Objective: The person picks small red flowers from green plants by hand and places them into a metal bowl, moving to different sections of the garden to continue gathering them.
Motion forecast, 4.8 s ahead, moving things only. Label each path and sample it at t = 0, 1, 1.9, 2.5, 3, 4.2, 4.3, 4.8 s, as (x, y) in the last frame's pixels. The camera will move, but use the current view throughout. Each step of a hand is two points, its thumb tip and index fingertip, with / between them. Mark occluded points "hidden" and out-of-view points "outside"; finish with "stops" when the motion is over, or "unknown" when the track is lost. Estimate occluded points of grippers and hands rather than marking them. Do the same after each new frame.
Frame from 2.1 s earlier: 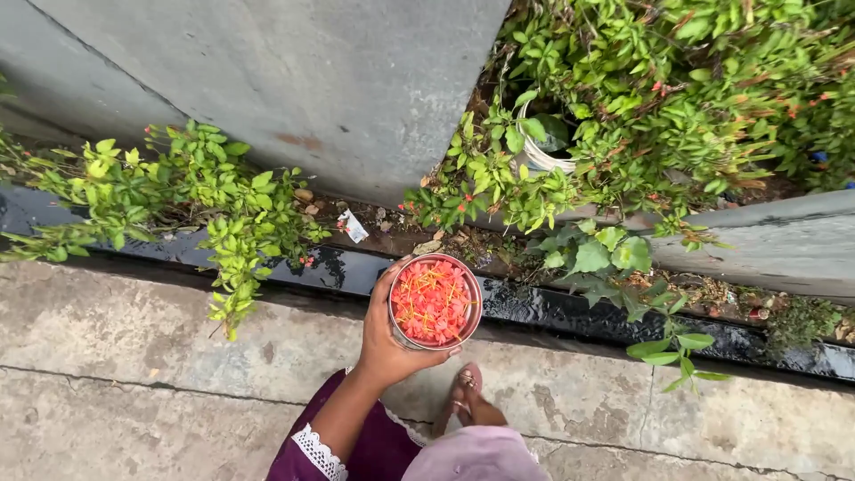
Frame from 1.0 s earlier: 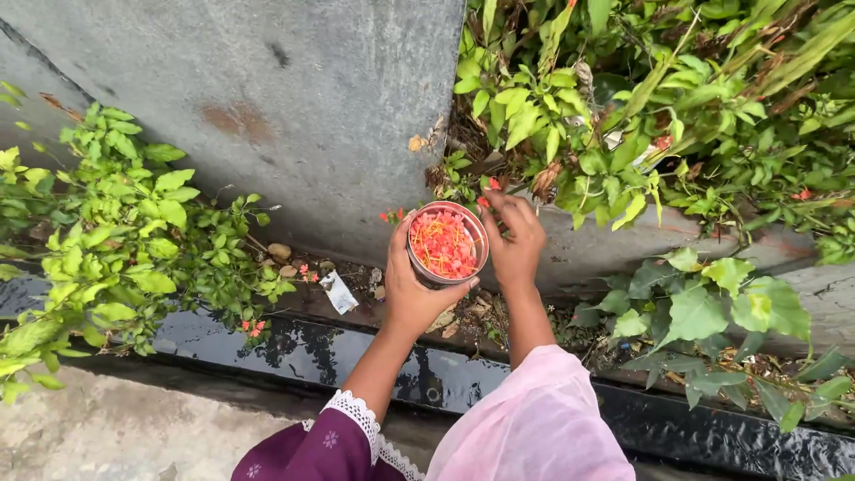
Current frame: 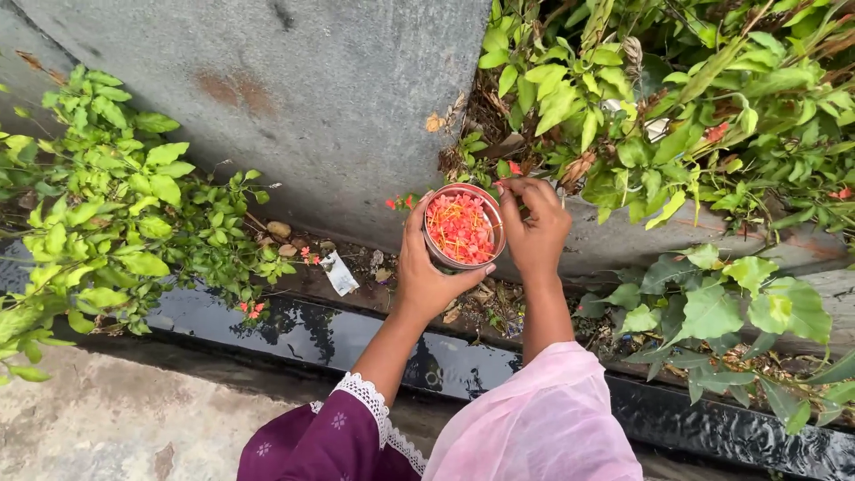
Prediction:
right hand: (506, 187)/(508, 181) (493, 187)/(496, 182) (499, 207)/(491, 190) (541, 182)/(534, 162) (531, 178)/(535, 164) (520, 185)/(519, 183) stops

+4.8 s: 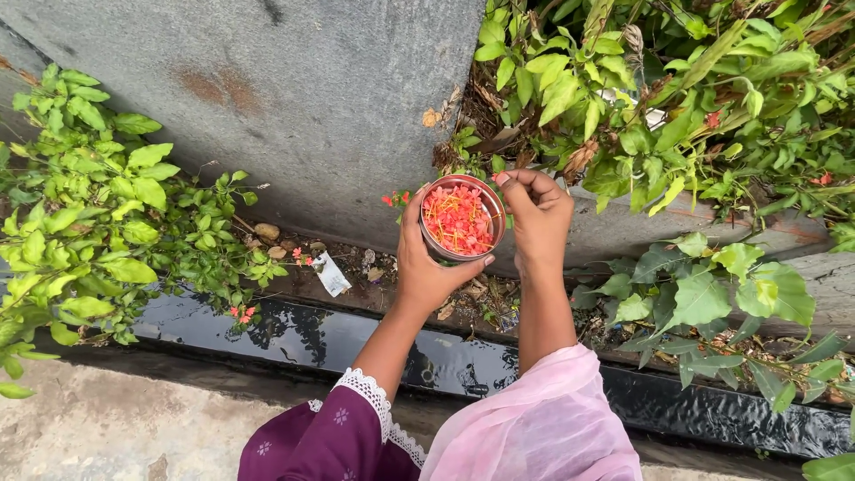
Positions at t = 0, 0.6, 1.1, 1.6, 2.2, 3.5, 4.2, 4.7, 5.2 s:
metal bowl of red flowers: (461, 218) (457, 216) (457, 216) (459, 218) (459, 216) (465, 220) (465, 217) (486, 217) (480, 229)
small red flower: (501, 178) (494, 185) (486, 184) (481, 189) (481, 192) hidden hidden hidden hidden
left hand: (490, 260)/(420, 189) (486, 257)/(417, 186) (488, 258)/(416, 188) (491, 259)/(417, 189) (489, 257)/(413, 189) (495, 262)/(423, 191) (493, 265)/(424, 189) (380, 207)/(362, 196) (409, 207)/(398, 195)
right hand: (507, 177)/(505, 174) (501, 182)/(494, 179) (494, 180)/(489, 177) (493, 183)/(489, 174) (499, 184)/(488, 177) (496, 193)/(507, 174) (492, 223)/(497, 189) (511, 222)/(514, 188) (505, 231)/(507, 198)

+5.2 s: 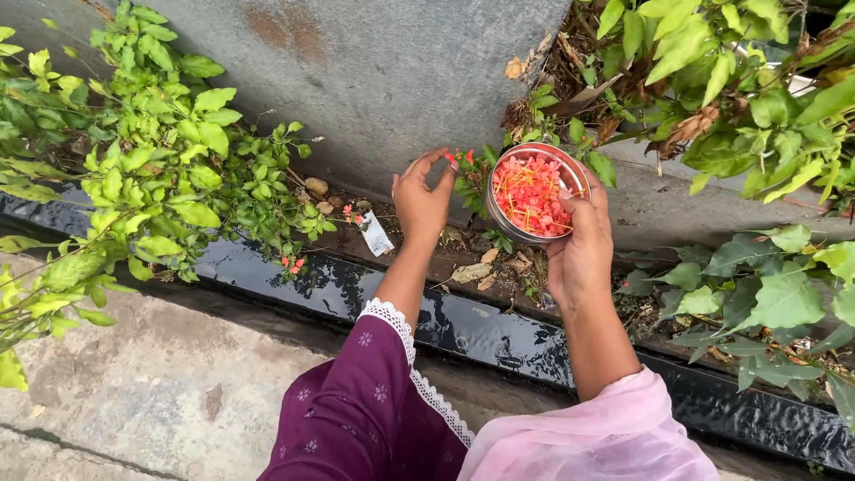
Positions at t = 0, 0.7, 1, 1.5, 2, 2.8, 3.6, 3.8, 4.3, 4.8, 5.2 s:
metal bowl of red flowers: (537, 192) (536, 192) (532, 190) (540, 194) (537, 234) (517, 235) (517, 235) (517, 236) (522, 237) (511, 228) (514, 225)
small red flower: (450, 159) (429, 171) (422, 171) (416, 166) (436, 171) (527, 228) hidden hidden hidden hidden hidden
small red flower: (470, 156) (470, 156) (470, 156) (470, 156) (470, 156) (470, 156) (470, 156) (470, 156) (470, 156) (470, 156) (405, 193)
left hand: (455, 166)/(444, 153) (455, 160)/(454, 156) (460, 153)/(460, 148) (456, 145)/(456, 140) (472, 160)/(464, 139) (517, 220)/(523, 197) (521, 237)/(522, 211) (495, 205)/(498, 185) (437, 184)/(441, 158) (428, 179)/(430, 148) (439, 170)/(437, 156)
right hand: (566, 195)/(570, 162) (560, 193)/(564, 155) (557, 193)/(561, 153) (563, 201)/(568, 161) (557, 241)/(569, 215) (533, 240)/(543, 214) (534, 239)/(542, 215) (539, 240)/(548, 219) (543, 242)/(553, 219) (533, 233)/(543, 209) (529, 230)/(538, 198)

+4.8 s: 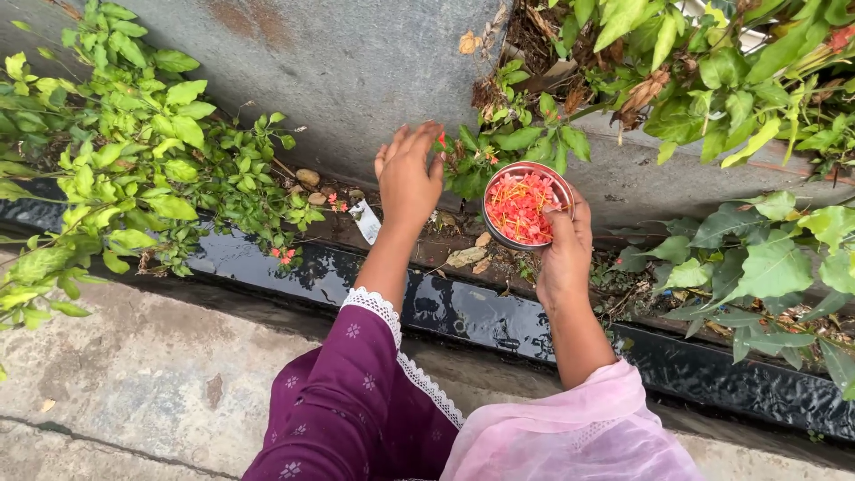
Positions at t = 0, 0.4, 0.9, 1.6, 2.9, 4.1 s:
metal bowl of red flowers: (528, 206) (533, 199) (517, 193) (524, 183) (517, 182) (527, 183)
small red flower: (442, 139) (390, 179) (390, 176) (391, 167) (441, 150) (517, 100)
left hand: (437, 161)/(439, 128) (449, 150)/(446, 135) (458, 137)/(457, 125) (461, 130)/(463, 115) (509, 155)/(517, 129) (526, 158)/(531, 139)
right hand: (552, 209)/(561, 184) (550, 202)/(558, 168) (535, 196)/(542, 160) (545, 185)/(551, 149) (534, 178)/(540, 147) (546, 178)/(549, 149)

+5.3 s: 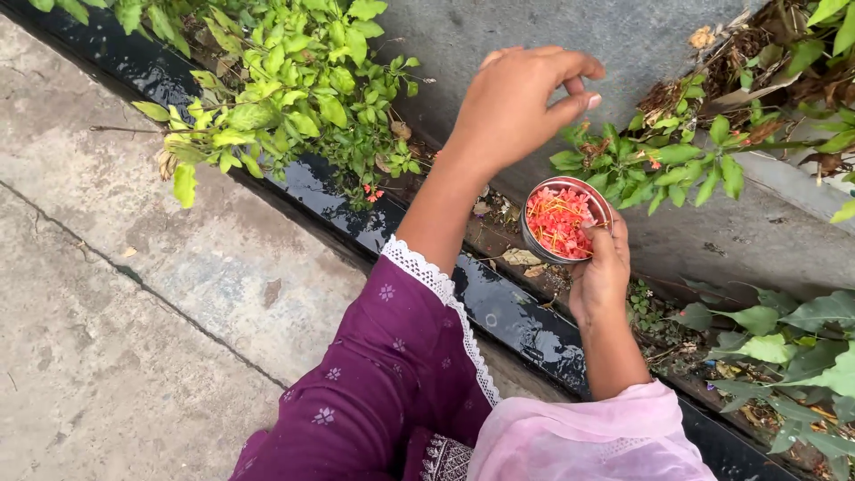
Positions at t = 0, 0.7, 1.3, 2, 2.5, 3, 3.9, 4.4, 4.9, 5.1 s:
metal bowl of red flowers: (565, 220) (531, 198) (526, 200) (530, 204) (530, 210) (520, 208) (493, 207) stops
small red flower: (430, 154) (430, 154) hidden hidden hidden hidden (483, 197) (498, 195) hidden hidden
left hand: (593, 101)/(596, 74) (402, 164)/(402, 152) (414, 151)/(435, 142) (408, 148)/(415, 149) (407, 148)/(407, 150) (422, 146)/(423, 142) (478, 201)/(485, 191) (480, 206)/(493, 187) (423, 167)/(432, 160) (407, 166)/(414, 159)
right hand: (590, 226)/(598, 201) (546, 214)/(567, 187) (543, 213)/(565, 189) (548, 214)/(568, 192) (548, 223)/(568, 199) (541, 222)/(561, 198) (512, 221)/(532, 198) stops

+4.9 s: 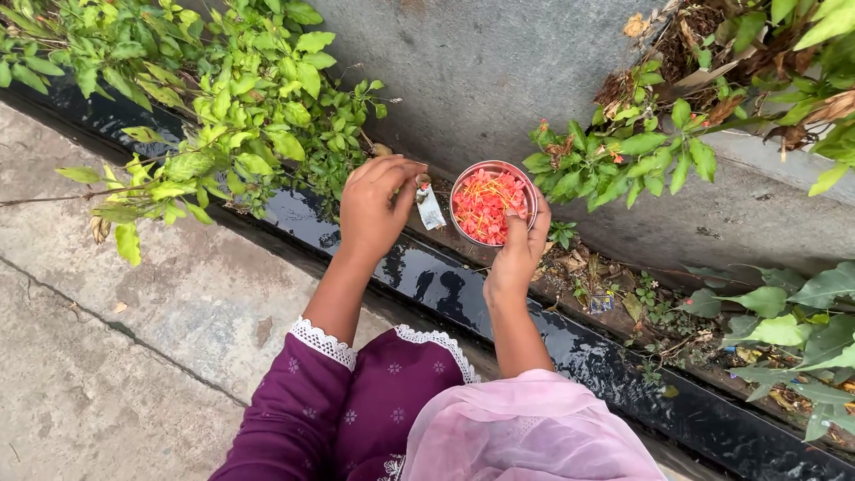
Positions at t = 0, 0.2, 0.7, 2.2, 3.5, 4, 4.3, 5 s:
small red flower: (425, 184) (425, 184) hidden (420, 183) (434, 157) (452, 170) (475, 177) (499, 191)
left hand: (414, 178)/(421, 170) (402, 180)/(406, 173) (409, 186)/(416, 181) (415, 190)/(416, 185) (435, 158)/(437, 150) (448, 167)/(459, 150) (462, 183)/(469, 168) (486, 205)/(490, 189)

